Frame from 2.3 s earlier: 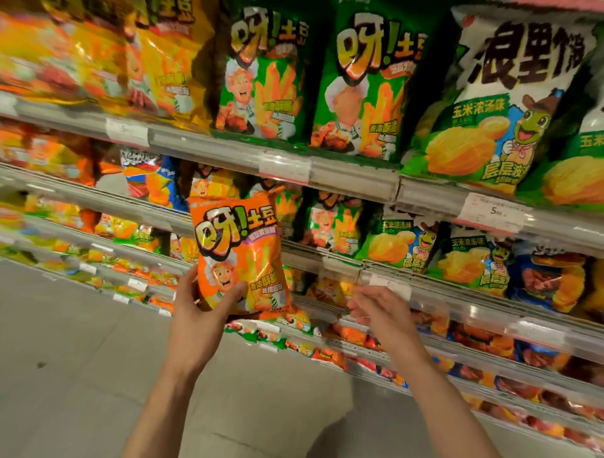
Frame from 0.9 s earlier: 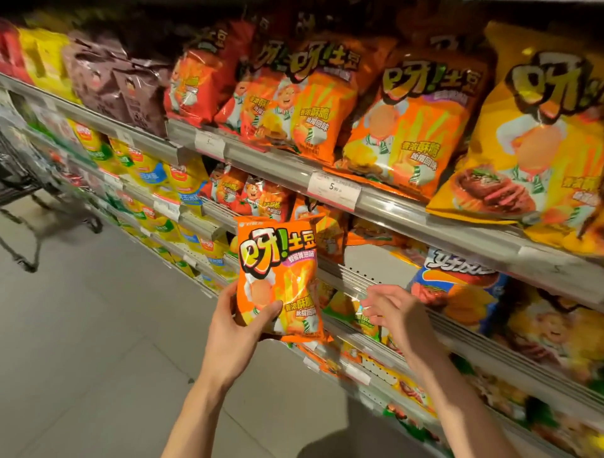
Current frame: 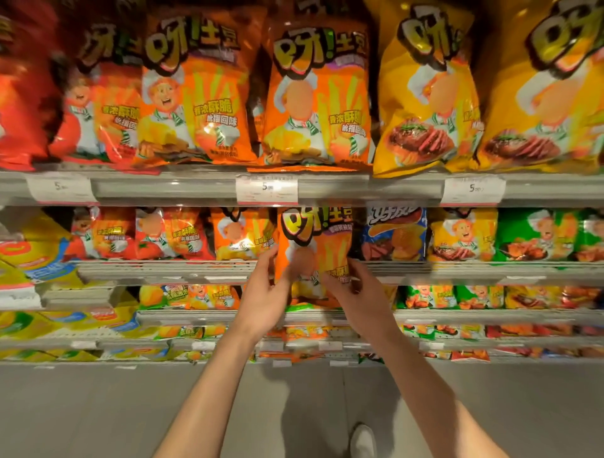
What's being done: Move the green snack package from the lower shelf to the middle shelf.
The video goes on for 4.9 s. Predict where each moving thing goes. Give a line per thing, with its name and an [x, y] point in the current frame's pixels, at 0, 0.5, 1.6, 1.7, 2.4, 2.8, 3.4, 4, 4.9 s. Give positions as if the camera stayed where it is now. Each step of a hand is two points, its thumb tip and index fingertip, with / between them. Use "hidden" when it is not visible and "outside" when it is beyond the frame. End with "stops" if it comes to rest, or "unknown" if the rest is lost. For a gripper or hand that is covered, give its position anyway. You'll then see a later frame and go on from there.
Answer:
orange potato snack bag: [316, 255] [311, 231] stops
blue steak chip bag: [394, 233] [394, 233] [394, 233] [394, 233] [399, 233] [403, 233] [410, 241] [411, 279] outside
left hand: [297, 256]/[283, 242] [260, 250]/[254, 228] [340, 238]/[341, 232] [363, 235]/[356, 220] [382, 218]/[373, 219] [383, 221]/[375, 216] [392, 226]/[388, 226] [378, 284]/[372, 271] [590, 307]/[587, 297]
right hand: [321, 273]/[331, 256] [321, 227]/[338, 214] [434, 239]/[428, 237] [432, 234]/[427, 230] [422, 219]/[422, 225] [431, 216]/[431, 230] [434, 222]/[429, 214] [424, 284]/[423, 274] outside

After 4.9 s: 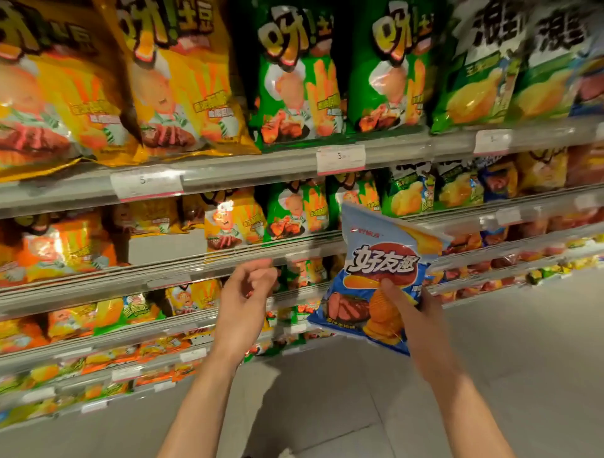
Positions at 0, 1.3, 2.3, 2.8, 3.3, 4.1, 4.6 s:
blue steak chip bag: [377, 279] [547, 217] [557, 187] [553, 183] [555, 182] stops
yellow potato snack bag: [541, 170] [541, 170] [541, 170] [534, 176] [554, 174] [553, 182] [576, 185]
left hand: [272, 271]/[274, 263] [479, 198]/[481, 193] [539, 189]/[510, 183] [535, 179]/[504, 176] [535, 178]/[504, 173] [534, 183]/[500, 177] [535, 183]/[507, 177]
right hand: [388, 284]/[392, 276] [558, 220]/[545, 219] [568, 186]/[553, 189] [549, 174]/[556, 169] [572, 164]/[573, 165] [575, 177]/[572, 168] outside/[591, 177]

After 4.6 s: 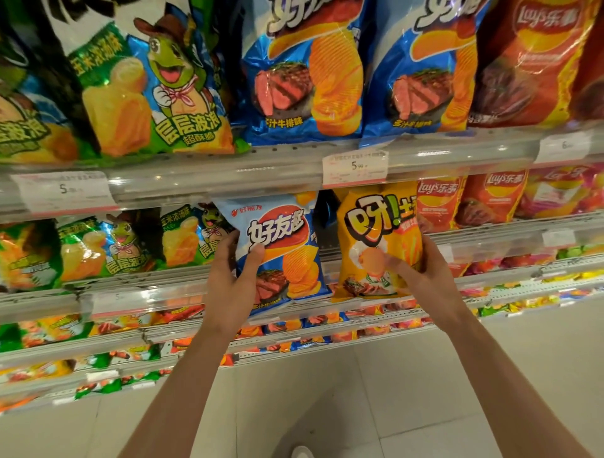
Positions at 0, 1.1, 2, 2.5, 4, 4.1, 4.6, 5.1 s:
blue steak chip bag: [276, 250] [347, 213] [345, 219] [345, 219] hidden hidden hidden hidden
yellow potato snack bag: [377, 241] [412, 241] [390, 255] [290, 294] outside outside outside outside
left hand: [258, 246]/[243, 228] [352, 214]/[312, 187] [307, 250]/[300, 232] [161, 345]/[154, 329] outside outside outside outside
right hand: [387, 256]/[403, 229] [418, 258]/[431, 243] [397, 275]/[412, 260] [286, 329]/[308, 299] outside outside outside outside

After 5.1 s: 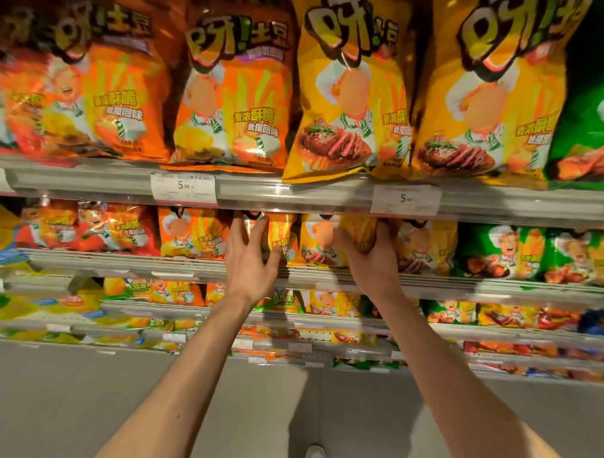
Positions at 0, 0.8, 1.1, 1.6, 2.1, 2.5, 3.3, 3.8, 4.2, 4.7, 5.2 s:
left hand: [277, 247]/[261, 218] [267, 249]/[253, 221] [236, 266]/[230, 255] [162, 312]/[163, 304] [85, 318]/[87, 316] [121, 315]/[122, 306] [164, 284]/[159, 276] [162, 286]/[157, 279] [163, 286]/[162, 270] [157, 275]/[156, 278] [159, 290]/[155, 277]
right hand: [340, 229]/[362, 215] [349, 248]/[359, 236] [353, 273]/[353, 271] [287, 312]/[282, 316] [196, 332]/[185, 339] [221, 326]/[214, 330] [210, 284]/[217, 273] [211, 285]/[218, 275] [209, 286]/[216, 274] [203, 286]/[213, 272] [183, 298]/[198, 278]

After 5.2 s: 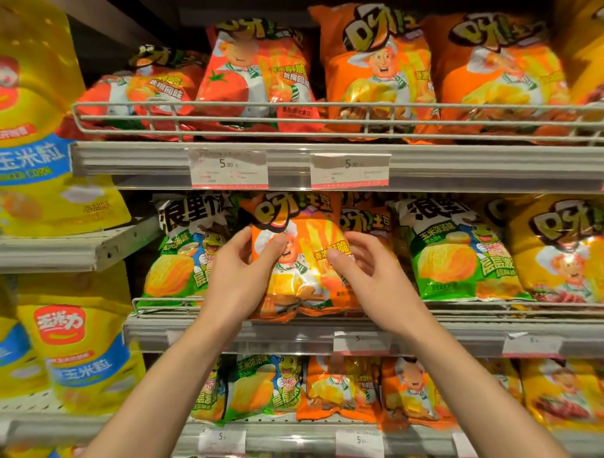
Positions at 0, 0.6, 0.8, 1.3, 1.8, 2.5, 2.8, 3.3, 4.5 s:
orange potato snack bag: [300, 255] [352, 255] [352, 254] [351, 255] [270, 252] [176, 258] [187, 261] [242, 268] [430, 243]
green and white corn snack bag: [455, 248] [455, 248] [448, 248] [451, 239] [390, 242] [290, 241] [275, 251] [295, 236] [295, 236]
left hand: [285, 235]/[277, 216] [335, 243]/[326, 215] [334, 242]/[325, 218] [333, 245]/[326, 220] [251, 236]/[235, 202] [153, 238]/[133, 188] [163, 242]/[146, 196] [219, 262]/[207, 219] [312, 257]/[291, 223]
right hand: [329, 252]/[341, 232] [436, 244]/[451, 227] [450, 247]/[499, 227] [466, 230]/[486, 234] [400, 222]/[434, 218] [302, 226]/[337, 228] [276, 264]/[295, 235] [298, 247]/[299, 245] [407, 245]/[449, 215]

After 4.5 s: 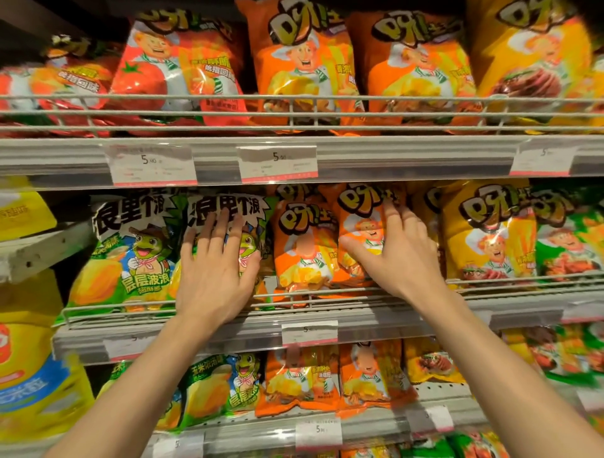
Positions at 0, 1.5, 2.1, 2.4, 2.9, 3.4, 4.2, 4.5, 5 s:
orange potato snack bag: [371, 231] [397, 265] stops
left hand: [256, 252]/[236, 220] [254, 244]/[250, 239] [324, 148]/[339, 135] [383, 80]/[408, 39] [534, 66]/[549, 49] outside outside [603, 218]/[549, 234] [597, 227]/[545, 200]
right hand: [347, 234]/[387, 204] [386, 256]/[388, 254] [594, 190]/[585, 171] outside outside outside outside outside outside

